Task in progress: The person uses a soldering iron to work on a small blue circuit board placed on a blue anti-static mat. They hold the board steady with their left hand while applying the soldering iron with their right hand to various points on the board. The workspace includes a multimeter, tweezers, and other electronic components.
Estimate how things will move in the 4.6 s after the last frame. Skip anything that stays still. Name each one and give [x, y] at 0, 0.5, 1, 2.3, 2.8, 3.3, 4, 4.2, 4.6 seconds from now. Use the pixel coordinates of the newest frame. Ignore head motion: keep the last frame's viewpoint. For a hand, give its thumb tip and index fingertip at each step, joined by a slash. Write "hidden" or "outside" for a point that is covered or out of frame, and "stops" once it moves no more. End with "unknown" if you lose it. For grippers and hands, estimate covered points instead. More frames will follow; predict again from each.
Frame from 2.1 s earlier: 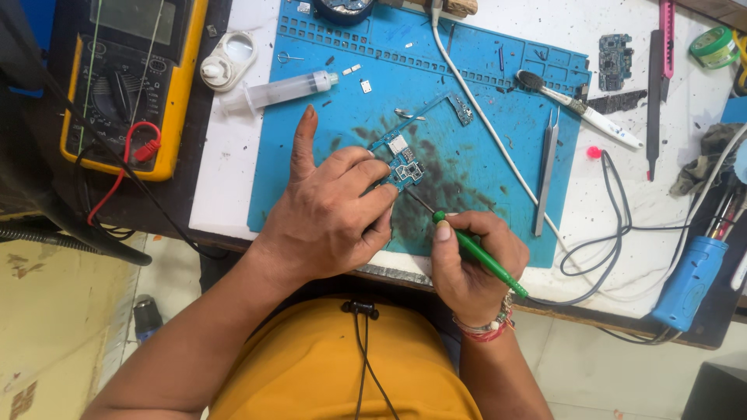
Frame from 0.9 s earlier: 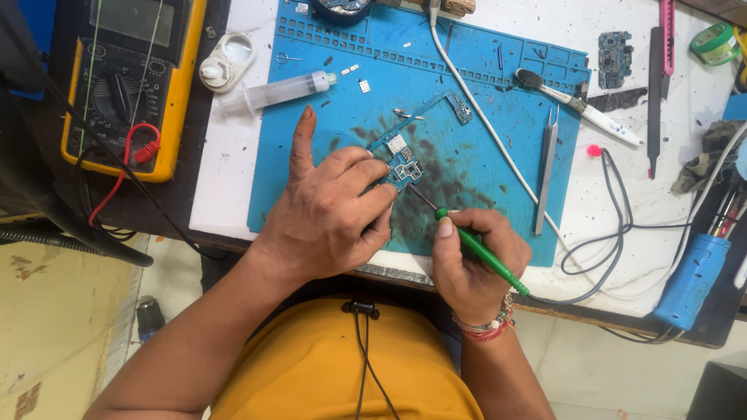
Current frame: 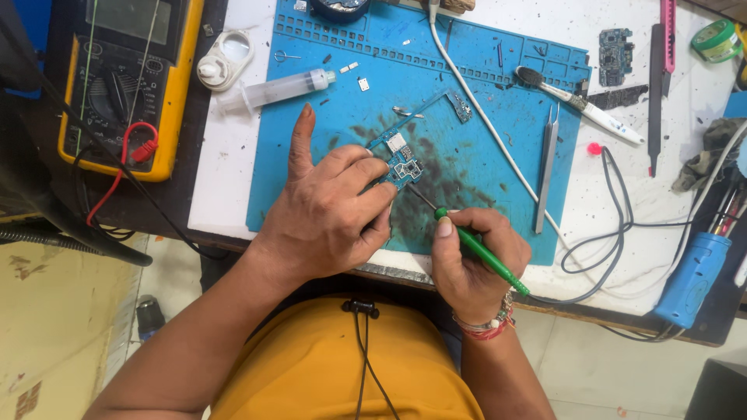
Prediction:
green soldering iron: [473, 244] [472, 244] [472, 243] [473, 243] [490, 246] [481, 225] [505, 228] [507, 234] [515, 240]
blue circuit board with long arm: [398, 152] [399, 152] [398, 152] [398, 152] [400, 152] [412, 189] [407, 185] [405, 169] [415, 176]
left hand: [386, 207]/[387, 195] [385, 206]/[387, 195] [385, 207]/[387, 195] [384, 208]/[385, 197] [391, 210]/[389, 183] [370, 206]/[411, 168] [373, 199]/[412, 160] [387, 199]/[402, 166] [412, 224]/[421, 193]
right hand: [449, 216]/[458, 215] [447, 217]/[457, 216] [448, 216]/[457, 215] [448, 216]/[457, 214] [468, 219]/[476, 212] [450, 207]/[480, 181] [474, 216]/[505, 191] [488, 216]/[505, 187] [494, 218]/[500, 200]

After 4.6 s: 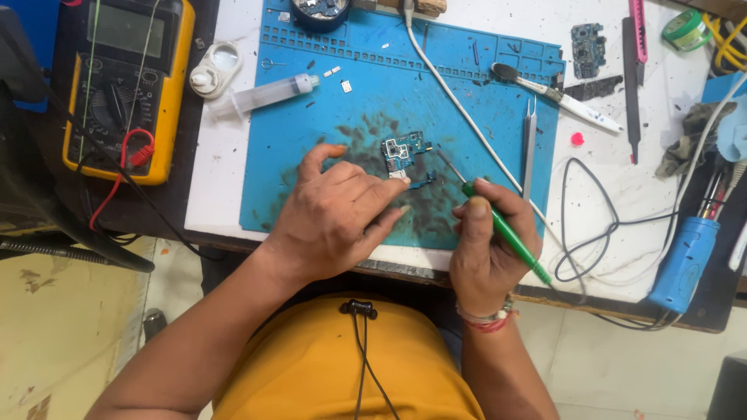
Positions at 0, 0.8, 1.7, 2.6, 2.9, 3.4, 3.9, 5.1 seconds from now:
green soldering iron: [500, 223] [474, 210] [473, 211] [461, 213] [460, 214] [460, 214] [465, 217] [472, 227]
blue circuit board with long arm: [399, 167] [400, 169] [399, 177] [395, 188] stops
left hand: [399, 213]/[405, 182] [394, 209]/[393, 186] [394, 212]/[384, 174] [391, 219]/[383, 182] [390, 221]/[383, 181] [382, 177]/[380, 138] [378, 34]/[363, 21] [393, 160]/[393, 151]
right hand: [478, 203]/[483, 185] [450, 185]/[459, 184] [449, 187]/[457, 186] [437, 187]/[445, 189] [436, 188]/[445, 191] [436, 188]/[443, 190] [440, 192]/[448, 192] [450, 203]/[458, 203]

